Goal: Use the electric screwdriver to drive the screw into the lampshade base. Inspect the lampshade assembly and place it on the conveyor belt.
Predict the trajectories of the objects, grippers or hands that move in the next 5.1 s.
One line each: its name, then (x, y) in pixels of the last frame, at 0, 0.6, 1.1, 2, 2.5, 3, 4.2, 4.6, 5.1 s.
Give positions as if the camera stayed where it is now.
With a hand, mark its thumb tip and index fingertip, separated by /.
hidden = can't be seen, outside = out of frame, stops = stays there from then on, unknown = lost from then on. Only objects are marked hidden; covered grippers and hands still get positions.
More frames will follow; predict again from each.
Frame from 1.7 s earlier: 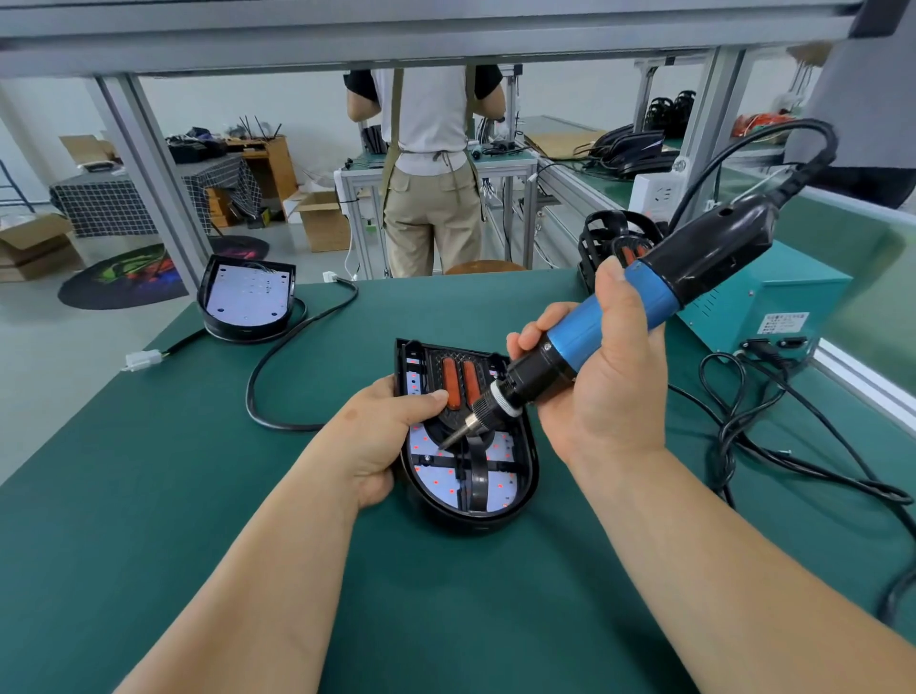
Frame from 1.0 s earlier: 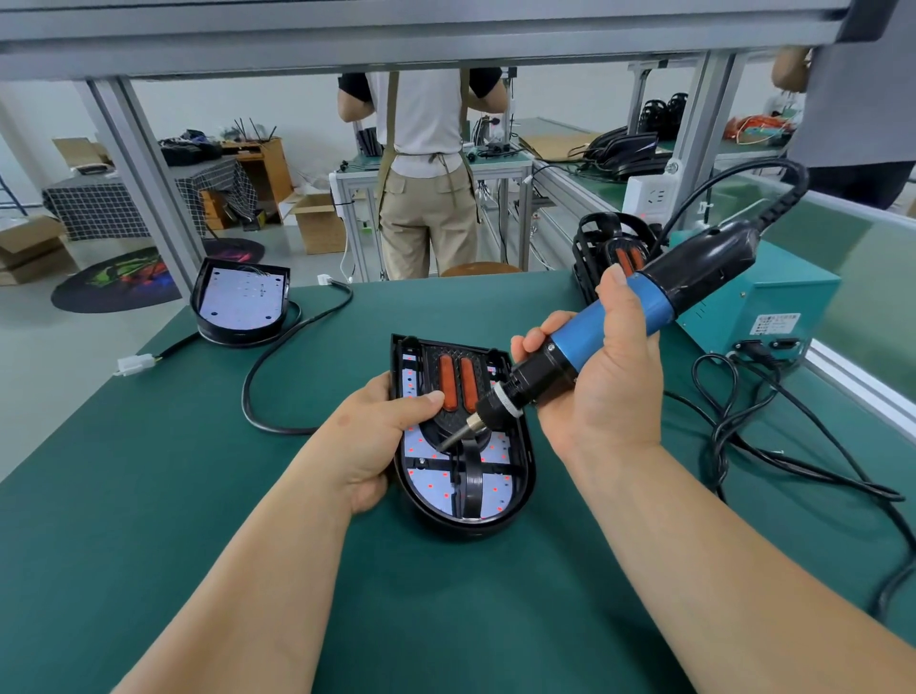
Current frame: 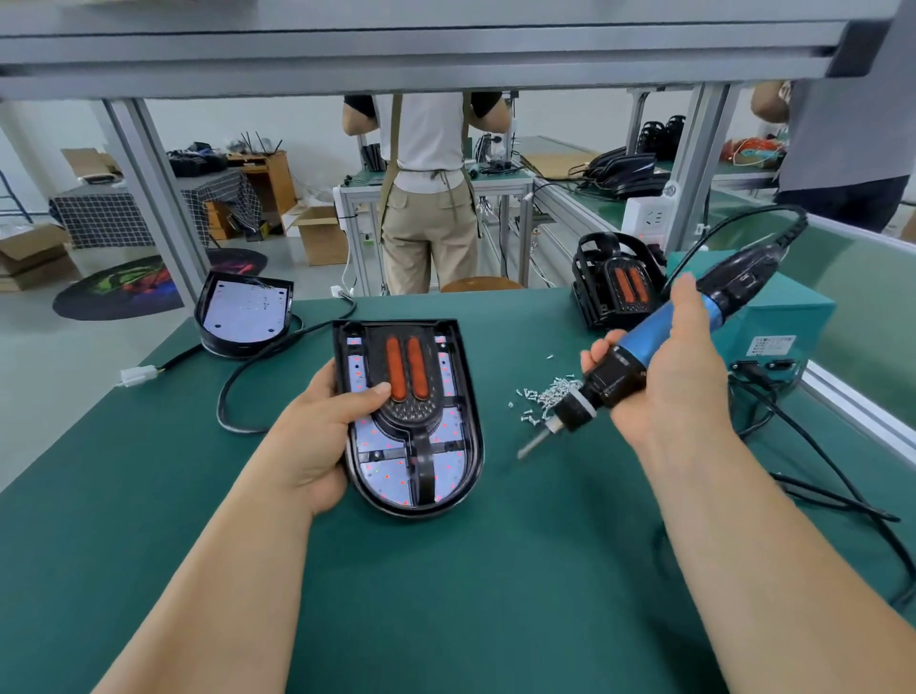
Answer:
blue and black electric screwdriver: (658, 335) (663, 371) (651, 390) stops
assembled black lamp with orange reflectors: (408, 416) (416, 416) (441, 422) (454, 401) (454, 396) (414, 358) (431, 413) (441, 430) (470, 407)
left hand: (392, 394)/(394, 358) (404, 387)/(397, 360) (428, 396)/(420, 361) (377, 401)/(387, 411) (419, 365)/(454, 386) (388, 363)/(408, 352) (402, 407)/(422, 389) (347, 380)/(355, 347) (379, 382)/(377, 405)
right hand: (665, 274)/(634, 309) (630, 374)/(670, 360) (625, 330)/(625, 355) (506, 364)/(496, 401) (507, 365)/(501, 401) (512, 361)/(465, 398) (474, 357)/(429, 381) (446, 397)/(433, 395) (477, 371)/(444, 369)

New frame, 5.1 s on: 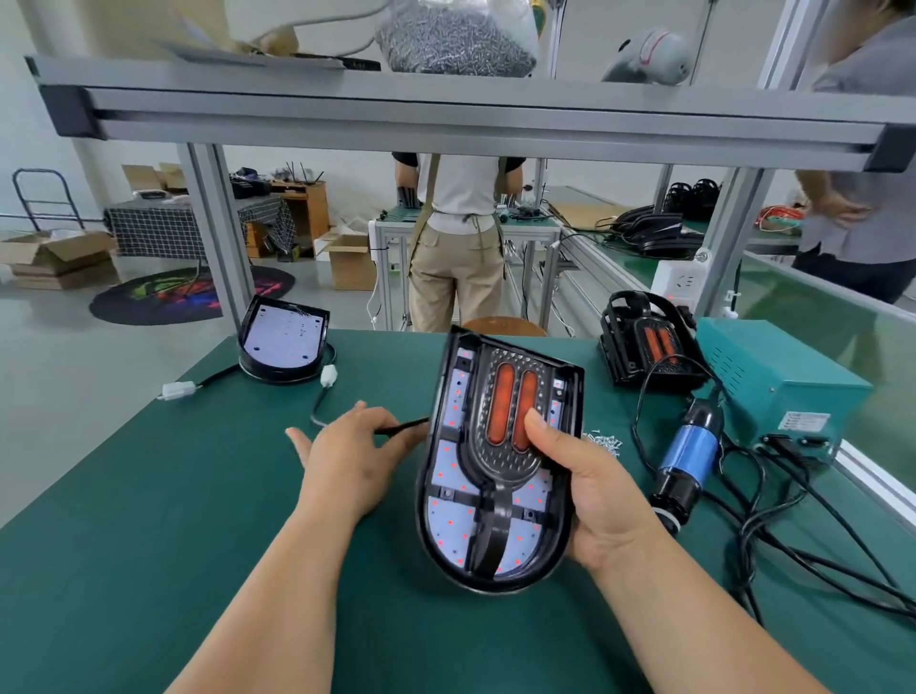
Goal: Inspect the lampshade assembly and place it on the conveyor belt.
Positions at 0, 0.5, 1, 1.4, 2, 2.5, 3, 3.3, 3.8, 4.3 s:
assembled black lamp with orange reflectors: (499, 458) (483, 458) (477, 448) (408, 363) (443, 405) (482, 463) (479, 477) (472, 479) (462, 460) (477, 453)
left hand: (410, 421)/(405, 444) (432, 375)/(483, 406) (458, 419)/(459, 395) (379, 360)/(386, 342) (424, 390)/(429, 372) (471, 438)/(462, 401) (464, 478)/(475, 410) (444, 461)/(467, 414) (446, 429)/(456, 418) (422, 420)/(462, 421)
right hand: (515, 425)/(480, 419) (495, 434)/(479, 416) (507, 411)/(477, 403) (492, 422)/(427, 467) (522, 405)/(469, 408) (537, 397)/(506, 407) (532, 405)/(482, 428) (527, 403)/(479, 431) (522, 426)/(481, 441) (535, 426)/(493, 438)

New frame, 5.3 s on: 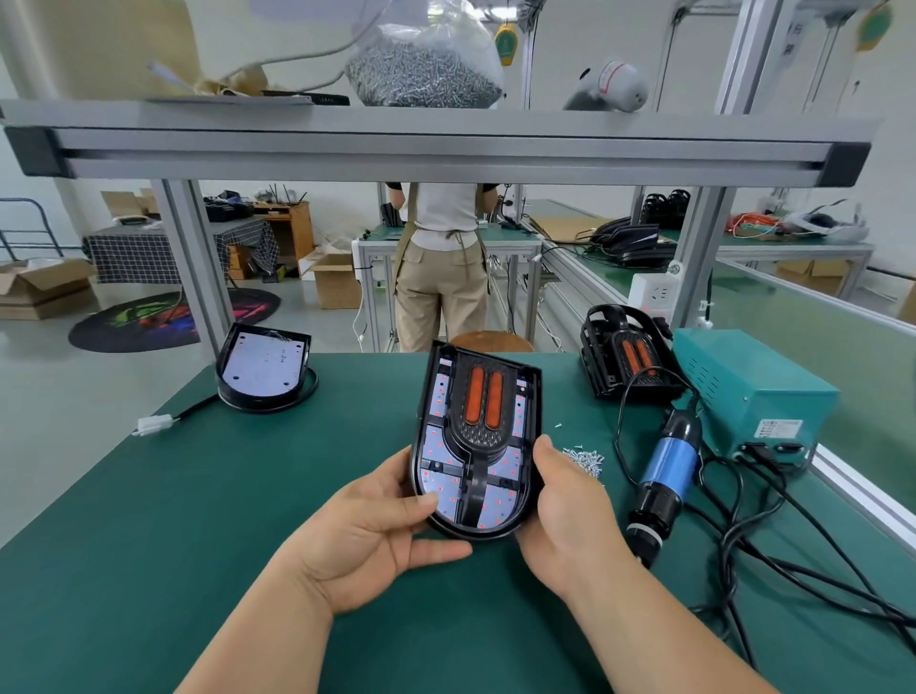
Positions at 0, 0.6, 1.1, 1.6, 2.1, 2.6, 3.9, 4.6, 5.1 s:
assembled black lamp with orange reflectors: (477, 439) (458, 440) (466, 449) (453, 478) (478, 448) (444, 443) (481, 448) (448, 434) (447, 436)
left hand: (444, 509)/(462, 454) (432, 522)/(444, 454) (434, 528)/(449, 461) (383, 412)/(430, 444) (411, 423)/(435, 400) (383, 427)/(421, 423) (455, 444)/(455, 431) (438, 470)/(445, 443) (437, 471)/(441, 448)
right hand: (529, 439)/(487, 434) (509, 443)/(468, 436) (528, 431)/(478, 437) (517, 441)/(473, 468) (544, 432)/(501, 443) (502, 442)/(470, 418) (503, 433)/(493, 417) (490, 450)/(462, 440) (498, 444)/(463, 438)

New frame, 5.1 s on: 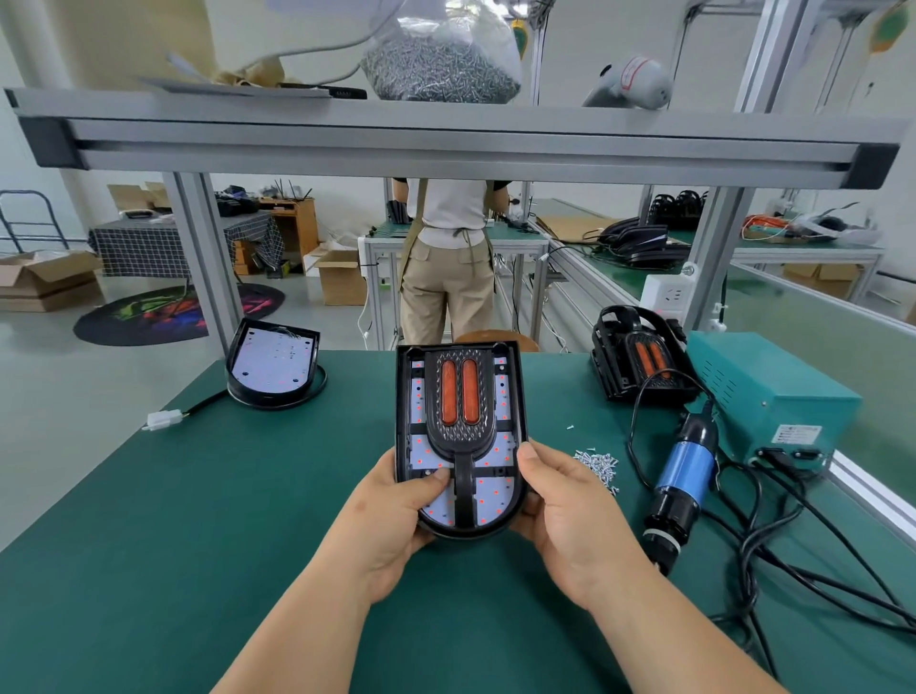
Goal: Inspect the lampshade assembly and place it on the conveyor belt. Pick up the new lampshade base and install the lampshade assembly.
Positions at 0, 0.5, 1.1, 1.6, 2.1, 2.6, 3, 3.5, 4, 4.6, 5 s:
assembled black lamp with orange reflectors: (461, 436) (463, 437) (462, 438) (462, 425) (710, 429) outside outside outside outside hidden hidden
left hand: (450, 472)/(454, 449) (451, 475)/(453, 447) (450, 475)/(455, 449) (441, 460)/(419, 421) (632, 449)/(645, 420) outside outside outside outside (539, 370)/(527, 364) (356, 467)/(337, 440)
right hand: (513, 445)/(478, 439) (513, 447)/(478, 446) (514, 448)/(481, 444) (510, 432)/(478, 433) (722, 433)/(692, 407) outside outside outside outside (600, 420)/(643, 383) (398, 478)/(422, 437)

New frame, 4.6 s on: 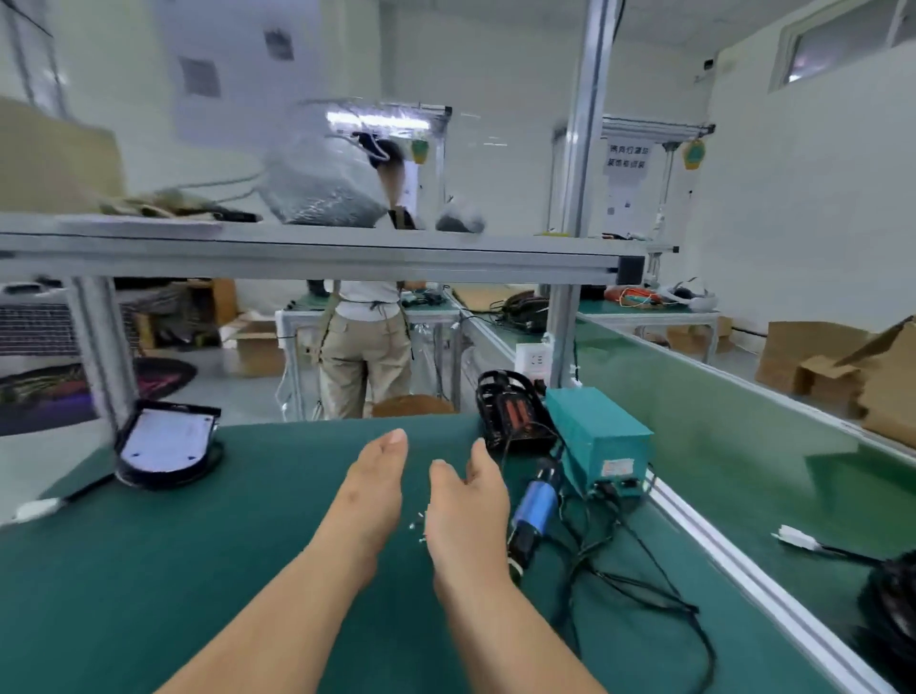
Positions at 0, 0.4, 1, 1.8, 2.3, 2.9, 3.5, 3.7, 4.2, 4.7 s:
black lamp base with white LED board: (167, 441) (167, 441) (167, 441) (121, 459) (300, 482) (295, 496) (322, 525) (318, 523) (311, 516) (315, 529)
black lampshade frame with orange reflectors: (517, 415) (517, 415) (517, 415) (517, 415) (517, 415) (517, 415) (509, 401) (507, 399) (479, 356) (350, 515)
left hand: (392, 431)/(392, 426) (236, 535)/(220, 512) (133, 455)/(86, 494) (147, 517)/(131, 529) (294, 524)/(305, 503) (244, 479)/(280, 477) (307, 512)/(318, 499) (289, 490)/(311, 491) (259, 481)/(302, 488) (252, 478)/(316, 497)
right hand: (437, 467)/(477, 435) (276, 540)/(305, 500) (286, 538)/(301, 501) (276, 530)/(292, 493) (338, 489)/(332, 460) (341, 502)/(323, 478) (463, 410)/(468, 426) (483, 422)/(492, 423) (454, 374)/(451, 383) (380, 444)/(352, 446)

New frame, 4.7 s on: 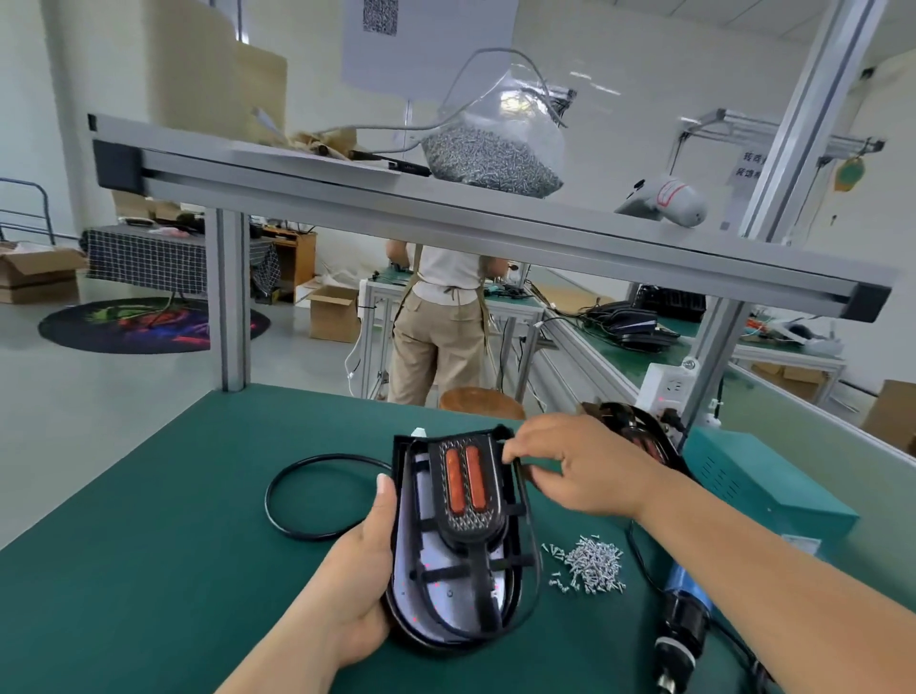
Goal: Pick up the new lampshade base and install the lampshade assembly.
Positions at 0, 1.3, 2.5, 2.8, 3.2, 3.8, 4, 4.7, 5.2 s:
black lamp base with white LED board: (455, 551) (441, 544) (399, 514) (426, 497) (429, 513) (468, 522) (459, 526) (467, 506) (477, 509)
black lampshade frame with orange reflectors: (469, 529) (443, 540) (399, 512) (426, 496) (428, 513) (467, 522) (460, 525) (467, 506) (485, 507)
left hand: (390, 473)/(448, 507) (430, 508)/(440, 500) (360, 467)/(353, 459) (355, 466)/(385, 463) (376, 492)/(390, 495) (432, 517)/(433, 497) (427, 518)/(448, 507) (428, 521)/(391, 503) (355, 460)/(442, 495)
right hand: (531, 462)/(496, 457) (451, 522)/(440, 513) (447, 536)/(444, 518) (462, 534)/(460, 500) (459, 538)/(465, 499) (483, 517)/(480, 487) (474, 516)/(484, 481) (462, 514)/(459, 490) (493, 507)/(464, 498)

